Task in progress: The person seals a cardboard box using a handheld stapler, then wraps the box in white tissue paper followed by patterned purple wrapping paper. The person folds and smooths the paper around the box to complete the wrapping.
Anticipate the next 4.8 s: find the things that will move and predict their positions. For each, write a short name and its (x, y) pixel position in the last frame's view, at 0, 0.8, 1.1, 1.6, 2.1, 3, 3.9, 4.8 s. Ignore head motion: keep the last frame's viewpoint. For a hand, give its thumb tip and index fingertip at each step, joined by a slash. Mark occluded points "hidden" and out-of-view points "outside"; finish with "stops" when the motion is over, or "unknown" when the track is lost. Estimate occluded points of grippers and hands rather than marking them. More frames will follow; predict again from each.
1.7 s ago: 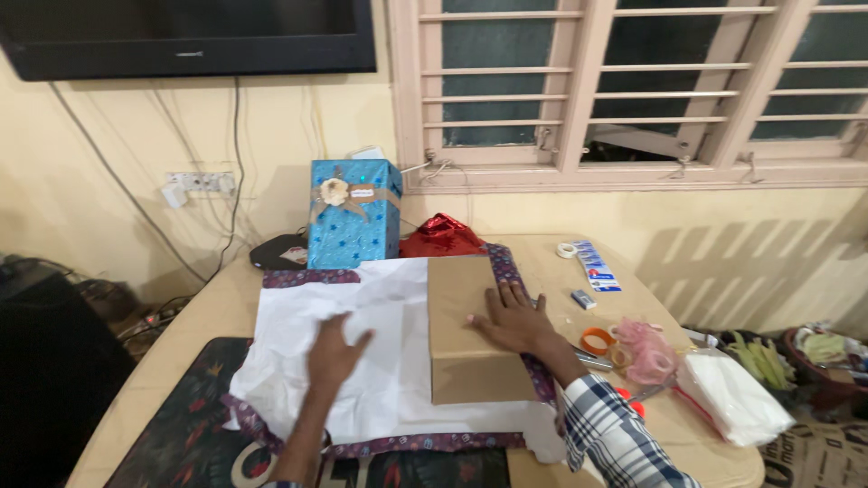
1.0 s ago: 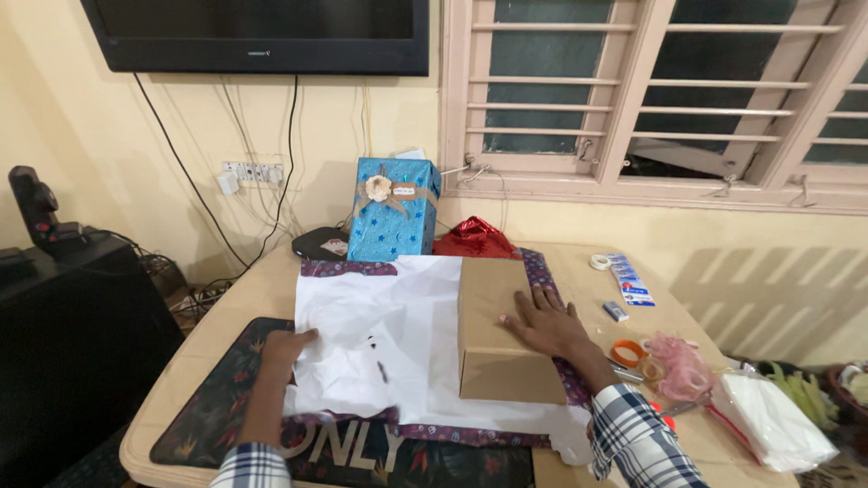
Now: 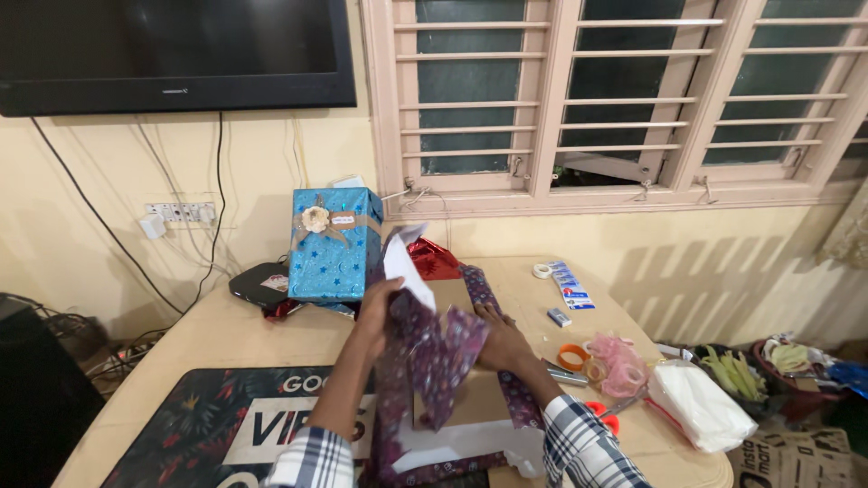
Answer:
brown cardboard box: (461, 359) (461, 359) (461, 359) (461, 359) (461, 359) (461, 359) (461, 359) (473, 398)
purple patterned wrapping paper: (434, 355) (474, 345) (473, 348) stops
left hand: (401, 278)/(407, 283) (487, 294)/(494, 287) (474, 283)/(486, 277) (415, 309)/(401, 296) (431, 318)/(411, 287) (428, 332)/(409, 300) (429, 331)/(411, 298) (422, 320)/(438, 325)
right hand: (464, 356)/(463, 315) (541, 288)/(500, 291) (515, 314)/(504, 302) (521, 318)/(511, 309) (526, 332)/(519, 326) (522, 345)/(516, 337) (526, 367)/(513, 338) (512, 333)/(507, 345)

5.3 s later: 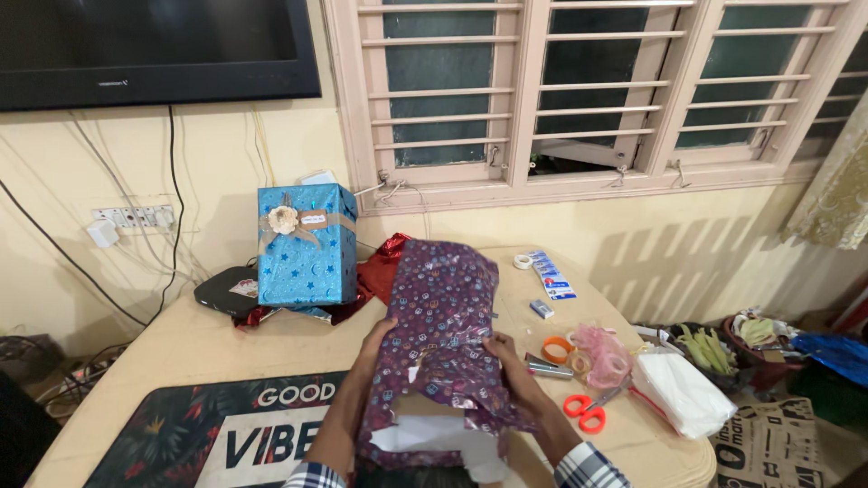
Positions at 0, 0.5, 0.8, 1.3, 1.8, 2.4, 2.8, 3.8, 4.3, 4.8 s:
brown cardboard box: (427, 403) (422, 392) (410, 390) hidden hidden hidden hidden hidden hidden hidden
purple patterned wrapping paper: (438, 346) (434, 342) (432, 339) (425, 341) (418, 334) (393, 324) stops
left hand: (394, 318)/(414, 322) (392, 317)/(401, 311) (395, 314)/(388, 317) (378, 300)/(376, 290) (403, 309)/(394, 282) (403, 362)/(421, 328) (373, 369)/(389, 338) (381, 369)/(385, 338) (376, 374)/(383, 339) (403, 363)/(396, 325)
right hand: (488, 339)/(481, 337) (495, 333)/(461, 337) (492, 342)/(476, 332) (454, 368)/(464, 354) (436, 362)/(459, 332) (457, 352)/(457, 317) (455, 358)/(444, 316) (430, 380)/(433, 326) (403, 352)/(393, 319) (407, 353)/(398, 317)

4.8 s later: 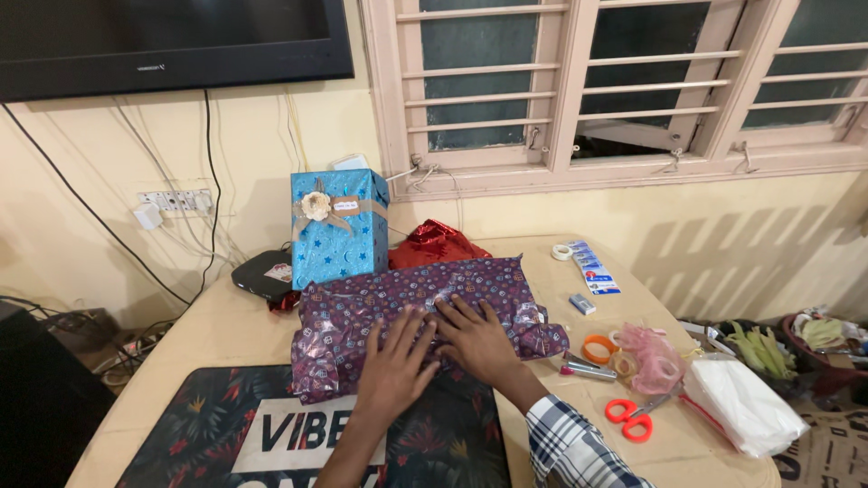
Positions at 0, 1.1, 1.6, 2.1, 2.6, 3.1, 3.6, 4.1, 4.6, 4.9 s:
left hand: (435, 363)/(429, 323) (410, 360)/(445, 342) (418, 363)/(445, 339) (398, 362)/(414, 338) (399, 364)/(416, 348) (387, 379)/(402, 355) (389, 384)/(397, 363) (343, 326)/(327, 317) (322, 319)/(326, 323) (314, 321)/(317, 316)
right hand: (440, 351)/(430, 313) (499, 357)/(472, 324) (471, 366)/(450, 339) (486, 360)/(464, 339) (489, 363)/(466, 337) (487, 366)/(459, 345) (451, 370)/(455, 349) (430, 362)/(417, 327) stops

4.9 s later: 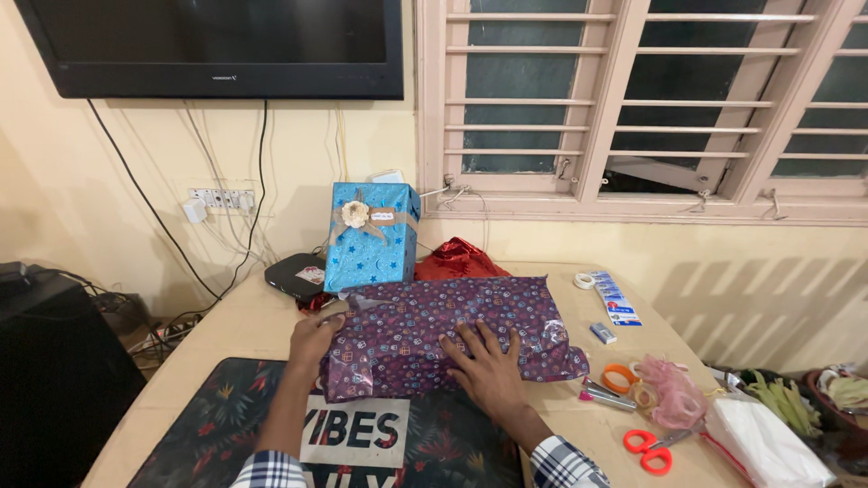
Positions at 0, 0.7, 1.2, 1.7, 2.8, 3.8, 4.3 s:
left hand: (341, 321)/(344, 317) (337, 309)/(328, 296) (353, 292)/(356, 301) (348, 295)/(343, 298) (417, 312)/(413, 306) (390, 313)/(377, 313) (394, 313)/(382, 310)
right hand: (451, 371)/(444, 337) (448, 371)/(441, 337) (448, 371)/(442, 338) (449, 370)/(441, 337) (552, 317)/(568, 305) (527, 328)/(524, 320) (527, 326)/(524, 322)

